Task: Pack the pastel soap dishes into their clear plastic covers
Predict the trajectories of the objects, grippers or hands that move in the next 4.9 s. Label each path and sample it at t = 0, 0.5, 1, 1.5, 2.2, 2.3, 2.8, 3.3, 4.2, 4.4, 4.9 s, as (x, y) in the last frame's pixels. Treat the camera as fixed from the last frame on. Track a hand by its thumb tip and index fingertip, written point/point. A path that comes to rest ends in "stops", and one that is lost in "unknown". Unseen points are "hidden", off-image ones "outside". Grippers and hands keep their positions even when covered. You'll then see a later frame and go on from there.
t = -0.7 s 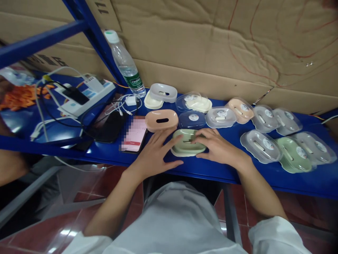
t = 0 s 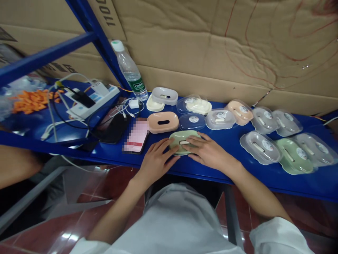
green slotted soap dish: (185, 142) (183, 140) (183, 141) (185, 145) (182, 140) (182, 141) (182, 140) (183, 141) (190, 130) stops
clear plastic cover: (192, 121) (192, 121) (193, 122) (192, 125) (183, 136) (182, 137) (183, 137) (185, 138) (190, 127) stops
peach slotted soap dish: (163, 122) (167, 117) (170, 123) (163, 115) (163, 115) (163, 115) (163, 115) (163, 115) (163, 115) (164, 120) (188, 156)
cream soap dish base: (199, 106) (199, 106) (199, 106) (199, 106) (199, 106) (199, 106) (199, 106) (199, 106) (199, 106) (198, 105) (192, 112)
clear plastic cover: (193, 102) (193, 102) (193, 102) (193, 102) (193, 102) (193, 102) (193, 102) (197, 103) (214, 101) (215, 98) (215, 98)
left hand: (177, 155)/(179, 147) (165, 124)/(168, 121) (169, 129)/(171, 126) (181, 153)/(182, 145) (183, 150)/(174, 129) (183, 150)/(174, 130) (182, 150)/(174, 132) (180, 150)/(175, 133) (161, 123)/(165, 120) (161, 132)/(166, 128) (178, 169)/(190, 165)
right hand: (190, 154)/(183, 147) (186, 153)/(180, 141) (196, 136)/(190, 120) (196, 134)/(192, 126) (186, 149)/(181, 143) (186, 150)/(181, 144) (190, 139)/(183, 133) (190, 110)/(186, 100) (206, 108)/(206, 107) (200, 113)/(200, 113) (202, 111)/(196, 107)

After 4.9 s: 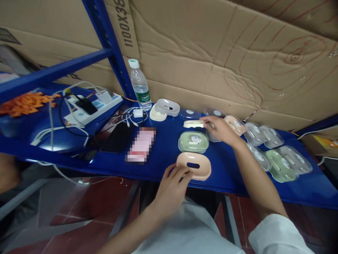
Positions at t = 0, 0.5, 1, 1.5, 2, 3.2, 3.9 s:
peach slotted soap dish: (193, 166) (185, 157) (198, 166) (191, 165) (187, 165) (189, 169) (182, 121)
cream soap dish base: (194, 124) (205, 168) (200, 177) hidden hidden hidden hidden
clear plastic cover: (190, 114) (190, 114) (190, 114) (190, 114) (188, 116) (189, 165) (183, 118)
left hand: (183, 178)/(195, 175) (179, 171)/(184, 168) (188, 178)/(200, 174) (184, 178)/(190, 174) (178, 176)/(182, 173) (183, 181)/(185, 159) (179, 129)/(176, 115)
right hand: (204, 124)/(199, 120) (216, 185)/(210, 175) (209, 182)/(205, 169) (209, 143)/(201, 136) (189, 125)/(188, 111) (192, 186)/(192, 164) (195, 176)/(195, 159)

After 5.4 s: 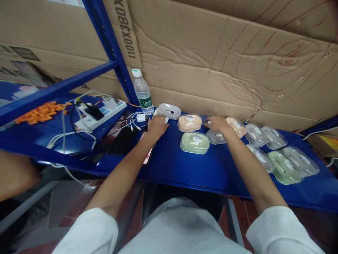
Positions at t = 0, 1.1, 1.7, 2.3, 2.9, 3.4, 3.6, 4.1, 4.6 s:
grey slotted soap dish: (169, 111) (199, 166) (193, 165) stops
cream soap dish base: (160, 117) (187, 175) (192, 174) hidden hidden hidden hidden hidden hidden
clear plastic cover: (211, 122) (210, 121) (210, 121) (210, 121) (211, 121) (221, 113) (241, 152) (229, 169) (227, 167)
left hand: (168, 125)/(164, 120) (174, 179)/(184, 178) (182, 177)/(185, 164) (182, 178)/(185, 168) (182, 178)/(185, 165) (153, 145)/(142, 132) (154, 146)/(142, 132) (157, 139)/(146, 126) (156, 135)/(145, 124)
right hand: (205, 123)/(206, 120) (210, 182)/(201, 175) (199, 181)/(194, 175) (198, 180)/(191, 175) (206, 125)/(209, 123) (223, 120)/(223, 120) (251, 165)/(253, 165) (244, 181)/(242, 182) (239, 179)/(239, 179)

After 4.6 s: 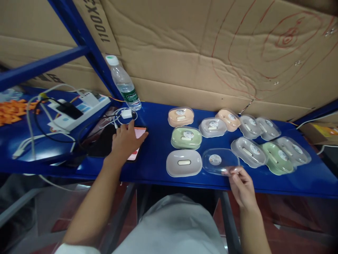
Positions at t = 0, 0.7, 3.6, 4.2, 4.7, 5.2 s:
clear plastic cover: (220, 162) (220, 159) (220, 158) (220, 158) (215, 154) (215, 150)
right hand: (232, 173)/(232, 173) (229, 173)/(229, 173) (229, 172)/(229, 172) (227, 171)/(233, 155) (226, 168)/(235, 155) (217, 163)/(221, 149)

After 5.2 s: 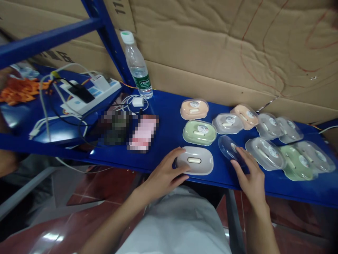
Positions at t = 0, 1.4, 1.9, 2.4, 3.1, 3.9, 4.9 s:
green slotted soap dish: (199, 133) (199, 133) (199, 133) (199, 133) (207, 128) (201, 125) (230, 108)
cream soap dish base: hidden hidden hidden hidden hidden (195, 131) (205, 146)
clear plastic cover: (200, 130) (200, 130) (200, 130) (200, 130) (210, 125) (213, 114) (222, 134)
grey slotted soap dish: (194, 160) (195, 157) (178, 159) (181, 124) (183, 106) (183, 110) (184, 111)
clear plastic cover: (231, 149) (193, 151) (177, 154) (183, 121) (185, 103) (172, 100) (172, 100)
left hand: (186, 174)/(190, 169) (188, 172)/(187, 149) (172, 175)/(168, 156) (181, 137)/(182, 130) (184, 117)/(180, 105) (188, 120)/(185, 119) (203, 133)/(203, 133)
right hand: (232, 162)/(236, 148) (198, 171)/(194, 156) (210, 175)/(209, 158) (208, 171)/(205, 160) (200, 139)/(208, 119) (199, 136)/(199, 129) (233, 119)/(228, 116)

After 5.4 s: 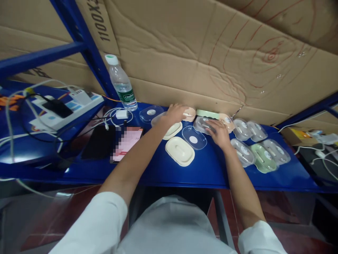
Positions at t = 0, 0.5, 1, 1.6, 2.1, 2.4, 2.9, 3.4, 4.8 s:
cream soap dish base: (180, 151) (180, 151) (180, 151) (180, 151) (181, 159) (157, 145) (160, 145) (162, 141) (159, 104)
peach slotted soap dish: (186, 114) (187, 115) (185, 113) (184, 103) (165, 111) stops
clear plastic cover: (186, 111) (188, 112) (186, 111) (186, 101) (189, 111) (189, 111) (189, 111) (189, 111) hidden
grey soap dish with clear cover: (204, 125) (207, 127) (200, 130) (195, 124) (202, 132) (197, 128) (194, 128) (194, 129) (186, 130)
left hand: (186, 116)/(189, 109) (187, 118)/(188, 117) (185, 119)/(186, 118) (181, 110)/(187, 106) (183, 172)/(186, 148) (181, 146)/(181, 132) (170, 154)/(174, 140) (173, 147)/(175, 143) (181, 138)/(185, 135)
right hand: (207, 127)/(205, 121) (205, 133)/(202, 129) (204, 128)/(199, 125) (200, 129)/(194, 123) (216, 127)/(217, 118) (199, 136)/(199, 124) (194, 142)/(194, 131) (199, 134)/(195, 129) (216, 127)/(223, 120)

